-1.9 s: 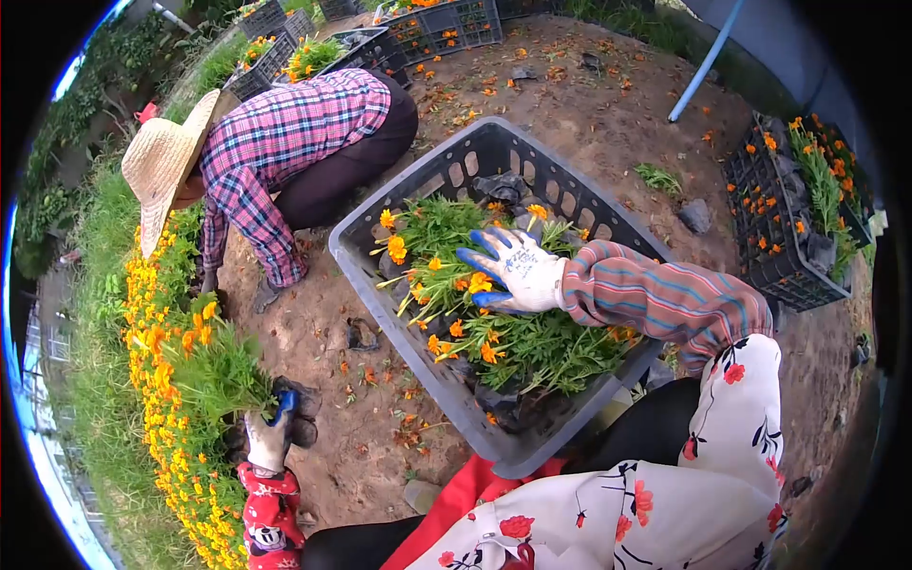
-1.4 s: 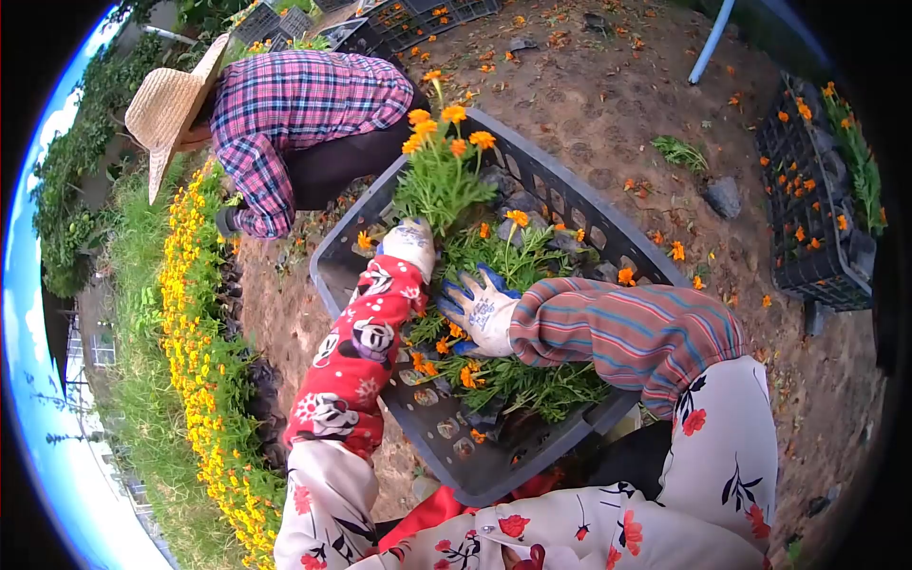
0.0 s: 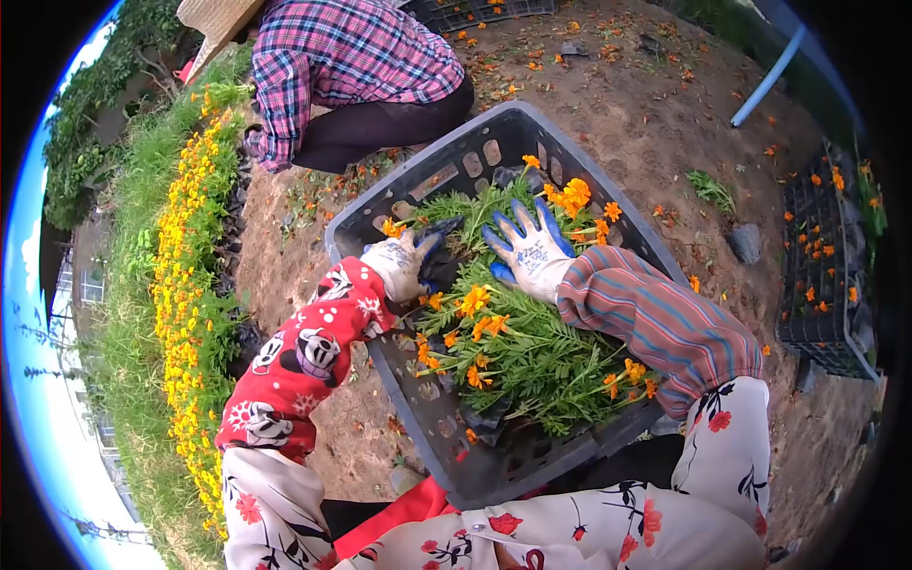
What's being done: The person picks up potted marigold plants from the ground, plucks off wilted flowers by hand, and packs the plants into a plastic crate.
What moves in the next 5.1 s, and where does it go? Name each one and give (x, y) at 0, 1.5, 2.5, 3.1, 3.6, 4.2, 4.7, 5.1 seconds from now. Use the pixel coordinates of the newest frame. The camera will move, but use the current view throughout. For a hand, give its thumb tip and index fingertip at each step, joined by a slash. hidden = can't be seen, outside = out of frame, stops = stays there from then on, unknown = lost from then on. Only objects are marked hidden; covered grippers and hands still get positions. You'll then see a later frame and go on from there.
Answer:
potted yellow-orange marigold bunch: hidden (341, 521) (283, 451) (287, 359) (286, 369) (299, 371) (315, 377) (320, 377)
left hand: (424, 285)/(431, 232) (331, 522)/(321, 520) (306, 451)/(306, 451) (309, 384)/(310, 371) (293, 393)/(292, 384) (298, 400)/(296, 391) (308, 399)/(309, 397) (307, 389)/(302, 385)
right hand: (498, 269)/(490, 232) (591, 197)/(574, 171) (393, 254)/(364, 226) (248, 384)/(247, 359) (282, 419)/(280, 393) (278, 403)/(243, 391) (309, 403)/(303, 398) (309, 416)/(301, 409)

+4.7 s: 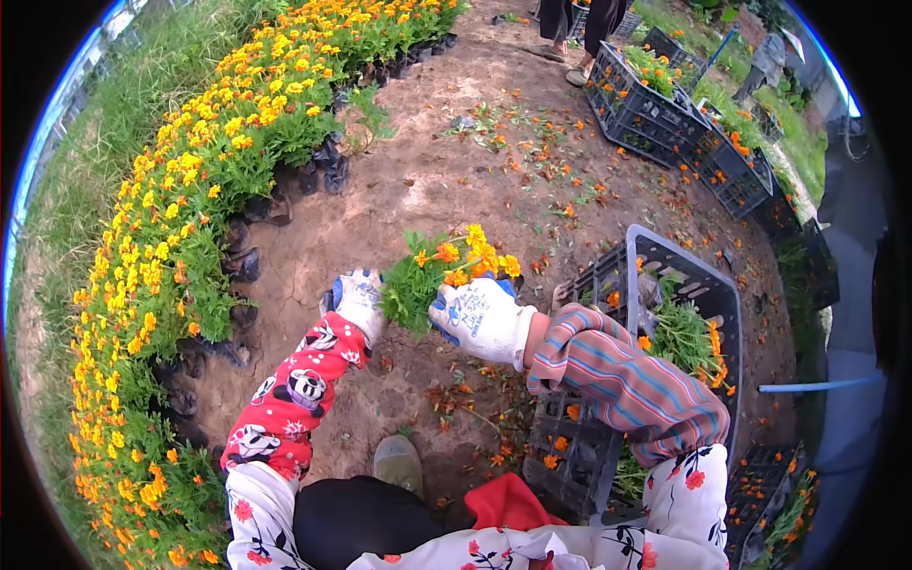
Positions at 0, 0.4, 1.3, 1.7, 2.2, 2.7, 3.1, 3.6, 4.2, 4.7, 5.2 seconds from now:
potted yellow-orange marigold bunch: (418, 288) (417, 291) (375, 290) (401, 309) (377, 273) (413, 286) (386, 284) (290, 257) (720, 307) (659, 374) (682, 364)
left hand: (386, 301)/(383, 297) (388, 288)/(383, 277) (331, 282)/(335, 277) (363, 282)/(362, 271) (368, 298)/(367, 286) (376, 303)/(372, 292) (362, 307)/(359, 293) (334, 307)/(332, 314) (682, 350)/(672, 333) (635, 370)/(640, 347) (649, 369)/(651, 337)
right hand: (455, 329)/(443, 315) (449, 345)/(440, 328) (452, 337)/(456, 323) (444, 306)/(450, 291) (459, 279)/(453, 254) (435, 298)/(462, 287) (426, 338)/(430, 324) (675, 374)/(676, 357) (595, 401)/(594, 376) (604, 412)/(597, 402) (616, 405)/(611, 391)

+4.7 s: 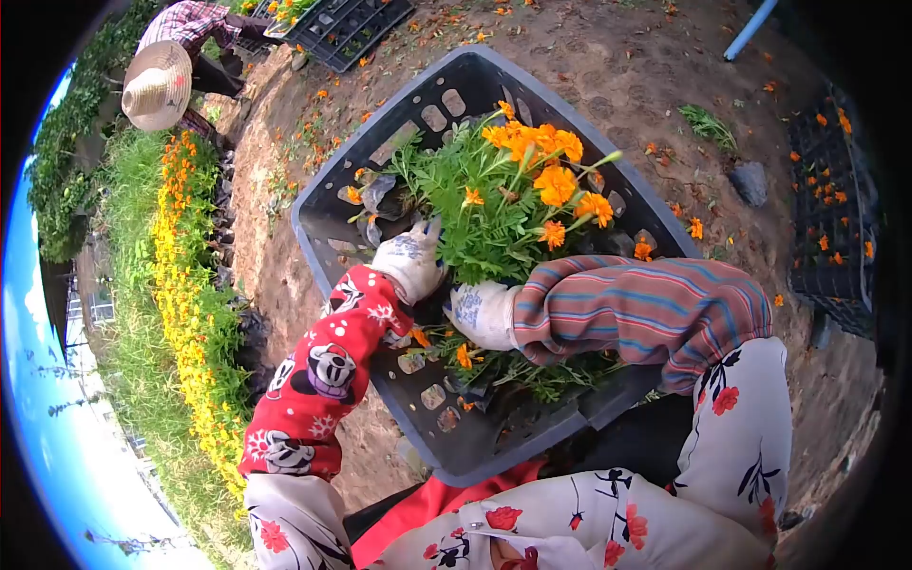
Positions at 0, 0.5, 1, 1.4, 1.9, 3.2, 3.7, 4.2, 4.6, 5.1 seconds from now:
potted yellow-orange marigold bunch: (492, 228) (480, 206) (485, 215) (472, 226) hidden hidden hidden hidden hidden hidden
potted marigolds with sparse orange blooms: hidden hidden hidden hidden hidden (307, 484) (291, 429) (324, 412) (295, 411) (198, 289)
left hand: (448, 264)/(445, 232) (427, 270)/(410, 235) (430, 300)/(436, 249) (244, 342)/(229, 315) (336, 457)/(330, 465) (309, 465)/(309, 469) (309, 423)/(315, 424) (330, 419)/(325, 408) (324, 420)/(321, 408) (263, 338)/(275, 337)
right hand: (469, 322)/(463, 314) (462, 313)/(456, 299) (463, 251)/(445, 210) (463, 243)/(435, 207) (497, 215)/(449, 193) (471, 209)/(440, 183) (266, 412)/(251, 410) (279, 429)/(265, 412) (254, 371)/(250, 343) (446, 176)/(458, 166)

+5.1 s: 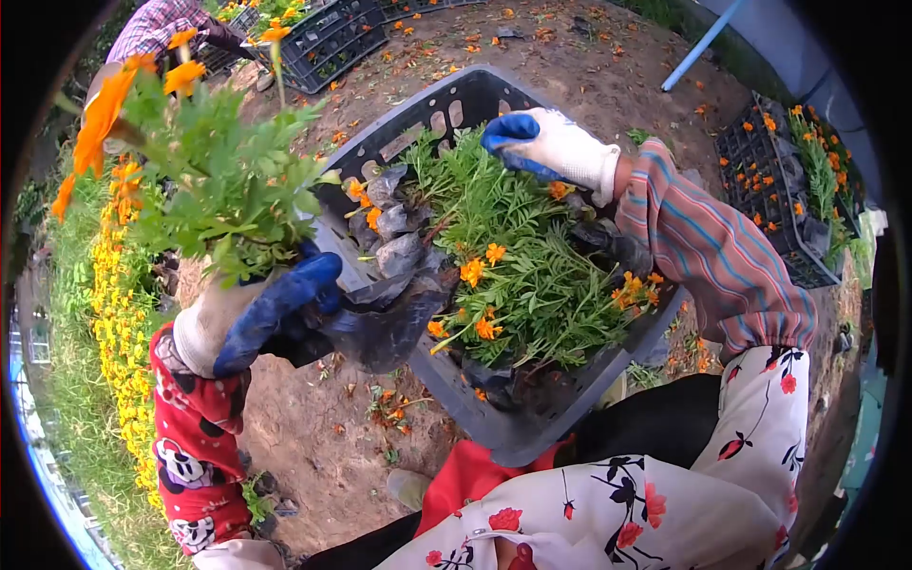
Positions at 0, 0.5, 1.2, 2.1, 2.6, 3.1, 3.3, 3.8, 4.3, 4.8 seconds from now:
potted marigolds with sparse orange blooms: (235, 207) (526, 207) hidden hidden hidden hidden hidden hidden hidden hidden
leafy potted marigold bunch: hidden hidden (248, 502) (269, 493) (250, 489) (249, 471) (253, 438) (296, 415) (305, 425) (293, 412)
left hand: (326, 274)/(325, 287) (494, 265)/(488, 253) (301, 503)/(303, 505) (271, 473)/(266, 473) (260, 491)/(248, 490) (257, 481)/(246, 477) (250, 457)/(240, 451) (287, 430)/(280, 421) stops
right hand: (497, 151)/(497, 149) (546, 313)/(503, 275) (476, 267)/(460, 234) (461, 436)/(460, 423) (452, 441)/(451, 431) (473, 242)/(467, 232) (318, 270)/(294, 251) (231, 417)/(233, 408) (288, 410)/(273, 401) (286, 418)/(300, 394)

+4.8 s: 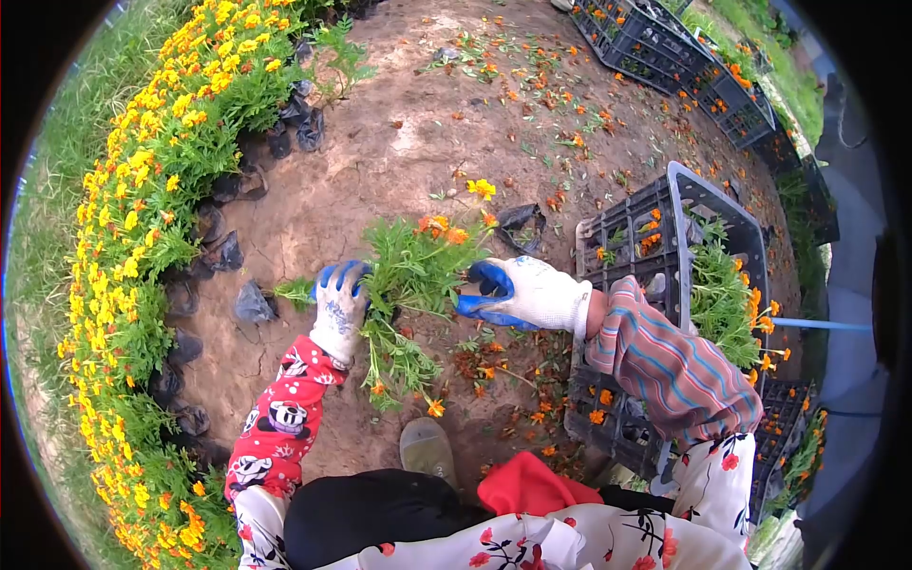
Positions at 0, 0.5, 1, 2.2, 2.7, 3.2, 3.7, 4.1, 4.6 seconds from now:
leafy potted marigold bunch: (406, 285) (410, 286) (338, 259) (712, 382) (697, 377) (715, 362) hidden hidden hidden
bushy potted orange marigold bunch: hidden hidden hidden hidden hidden hidden (151, 335) (151, 335) (158, 305)
left hand: (362, 295)/(364, 281) (367, 297)/(369, 282) (351, 286)/(358, 274) (684, 431)/(677, 407) (658, 431)/(672, 407) (675, 425)/(688, 407) (336, 294)/(313, 284) (187, 327)/(175, 338) (184, 328)/(179, 328)
right hand: (469, 307)/(488, 291) (452, 307)/(465, 285) (469, 289)/(468, 229) (751, 460)/(756, 436) (703, 415)/(706, 387) (704, 416)/(705, 394) (694, 364)/(686, 322) (659, 291)/(675, 238) (672, 298)/(685, 252)

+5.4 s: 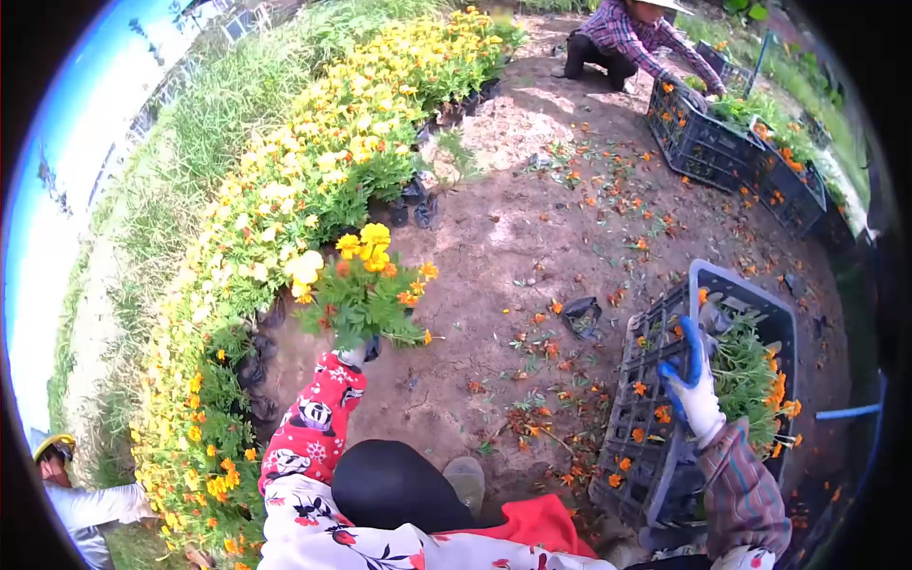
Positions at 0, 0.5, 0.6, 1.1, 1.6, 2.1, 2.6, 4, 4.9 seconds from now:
bushy potted orange marigold bunch: (363, 302) (529, 328) (524, 346) (489, 355) (519, 363) (510, 355) (514, 364) (718, 320) (700, 344)
left hand: (374, 313)/(367, 301) (496, 332)/(499, 316) (497, 342)/(502, 328) (449, 371)/(445, 348) (474, 381)/(462, 358) (484, 378)/(483, 353) (468, 368)/(463, 356) (698, 360)/(684, 340) (684, 441)/(698, 394)
right hand: (667, 369)/(687, 322) (685, 370)/(689, 330) (659, 363)/(663, 328) (642, 421)/(651, 372) (608, 453)/(612, 440) (634, 389)/(631, 376) (616, 453)/(610, 430) (656, 409)/(688, 320) (708, 338)/(705, 328)

